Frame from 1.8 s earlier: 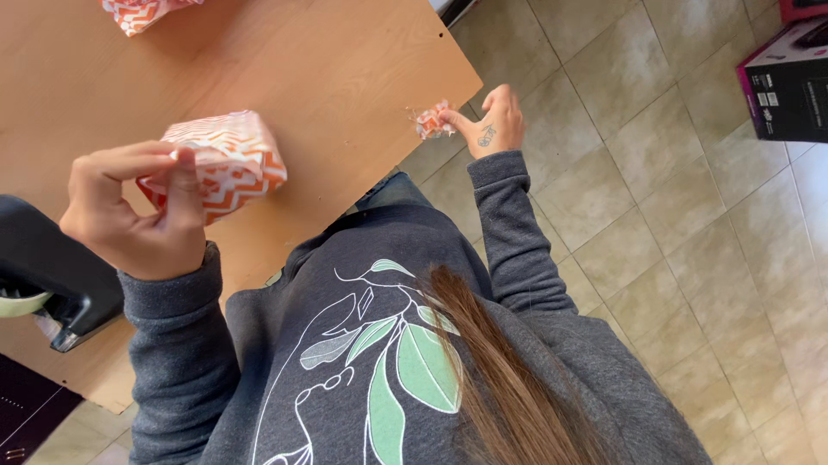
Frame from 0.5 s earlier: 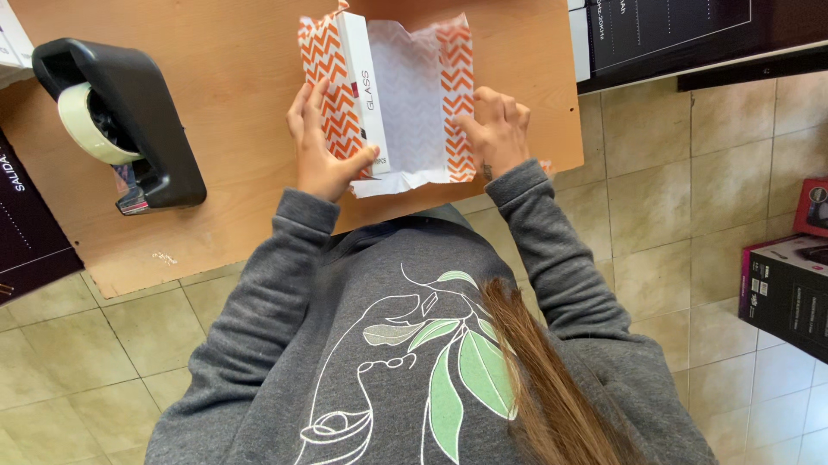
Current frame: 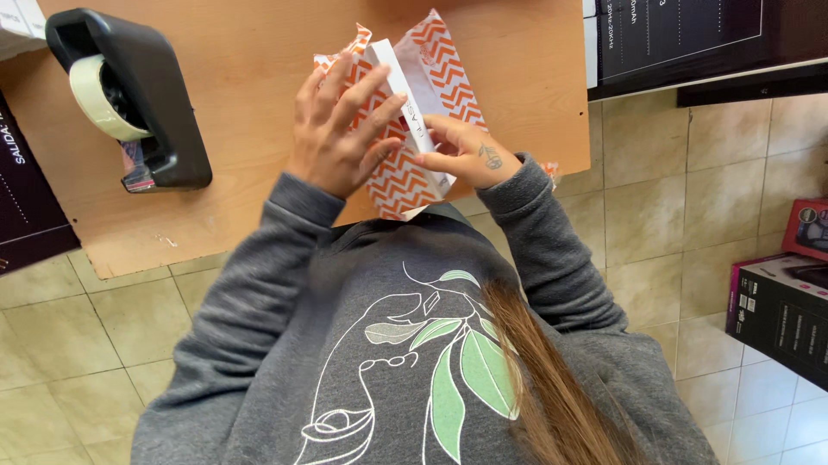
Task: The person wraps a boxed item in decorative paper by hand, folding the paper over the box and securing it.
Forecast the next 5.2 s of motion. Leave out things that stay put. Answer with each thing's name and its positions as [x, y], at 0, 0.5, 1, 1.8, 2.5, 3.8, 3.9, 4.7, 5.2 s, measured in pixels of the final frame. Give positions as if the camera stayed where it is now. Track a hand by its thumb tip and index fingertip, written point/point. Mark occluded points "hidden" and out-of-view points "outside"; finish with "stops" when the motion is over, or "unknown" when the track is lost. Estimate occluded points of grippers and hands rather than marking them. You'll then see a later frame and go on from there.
orange chevron wrapping paper: [404, 136] [423, 135] [411, 121] [435, 120] [420, 112] [425, 152] [422, 156] [393, 169] [393, 171]
white tempered glass screen protector box: [408, 114] [430, 118] [443, 89] [462, 69] [460, 65] [440, 80] [437, 80] [426, 109] [431, 118]
left hand: [399, 141]/[401, 95] [382, 66]/[379, 11] [395, 91]/[349, 11] [454, 138]/[435, 58] [421, 36]/[396, 38] [445, 119]/[438, 119] [442, 123]/[427, 127] [415, 147]/[398, 133] [408, 152]/[402, 150]
right hand: [414, 160]/[405, 139] [458, 164]/[438, 135] [463, 128]/[463, 90] [468, 111]/[469, 80] [473, 112]/[477, 77] [444, 145]/[462, 112] [440, 142]/[459, 112] [419, 136]/[419, 124] [414, 146]/[422, 143]

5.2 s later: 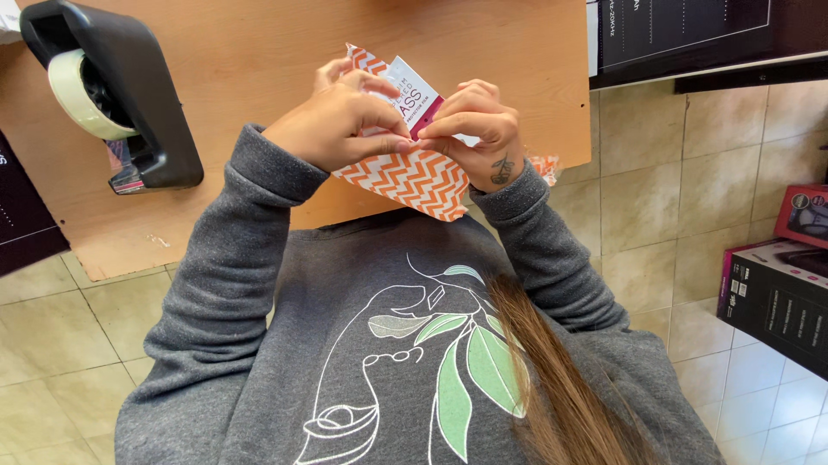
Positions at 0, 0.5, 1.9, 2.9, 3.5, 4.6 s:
orange chevron wrapping paper: [395, 168] [401, 184] [415, 175] [398, 164] [391, 177] [384, 172]
left hand: [409, 148]/[403, 145] [411, 153]/[410, 157] [420, 106]/[396, 70] [442, 153]/[445, 151] [444, 189]/[417, 191] [452, 181]/[424, 186]
right hand: [416, 142]/[425, 139] [429, 147]/[432, 139] [472, 95]/[487, 94] [469, 117]/[459, 96] [451, 147]/[454, 155] [452, 143]/[453, 156]

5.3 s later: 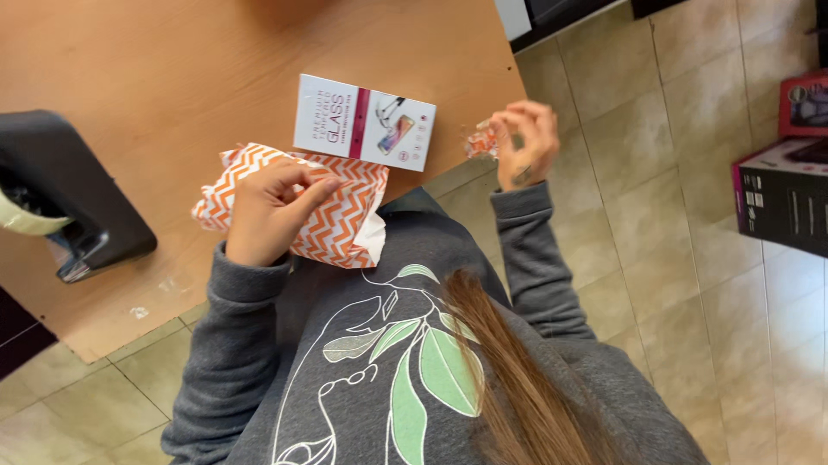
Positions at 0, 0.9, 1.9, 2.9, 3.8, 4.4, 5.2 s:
orange chevron wrapping paper: [317, 204] [296, 211] [290, 115] [305, 130] [303, 106] [301, 113] [304, 117]
white tempered glass screen protector box: [365, 123] [411, 40] stops
left hand: [341, 180]/[325, 196] [304, 198]/[295, 217] [282, 202]/[246, 172] [312, 207]/[312, 208] [314, 168]/[282, 162] [267, 198]/[255, 190] [321, 207]/[310, 200]
right hand: [491, 116]/[497, 117] [423, 108]/[439, 36] [374, 166]/[378, 154] [361, 174]/[345, 143] [357, 172]/[367, 174] [360, 172]/[373, 174] [365, 178]/[377, 181]

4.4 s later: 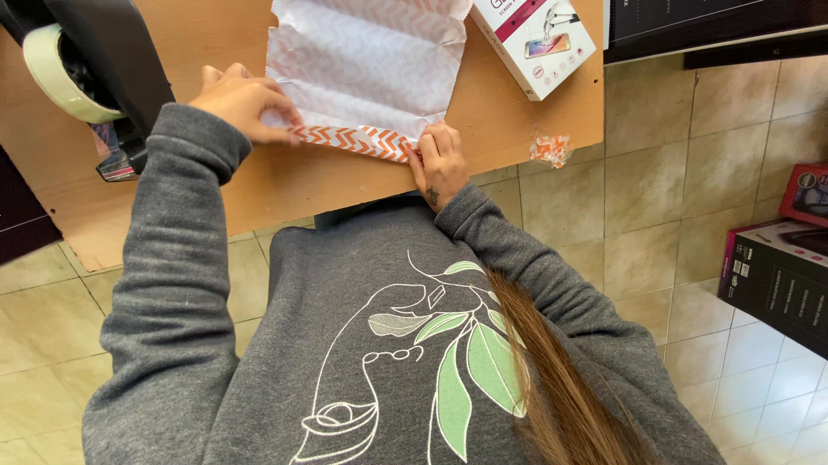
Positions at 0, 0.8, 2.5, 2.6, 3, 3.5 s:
orange chevron wrapping paper: [366, 67] [366, 73] [350, 69] [342, 74] [329, 36] outside
left hand: [307, 146]/[295, 134] [360, 169]/[350, 159] [357, 179]/[340, 153] [362, 175]/[342, 145] [319, 130]/[291, 112] outside

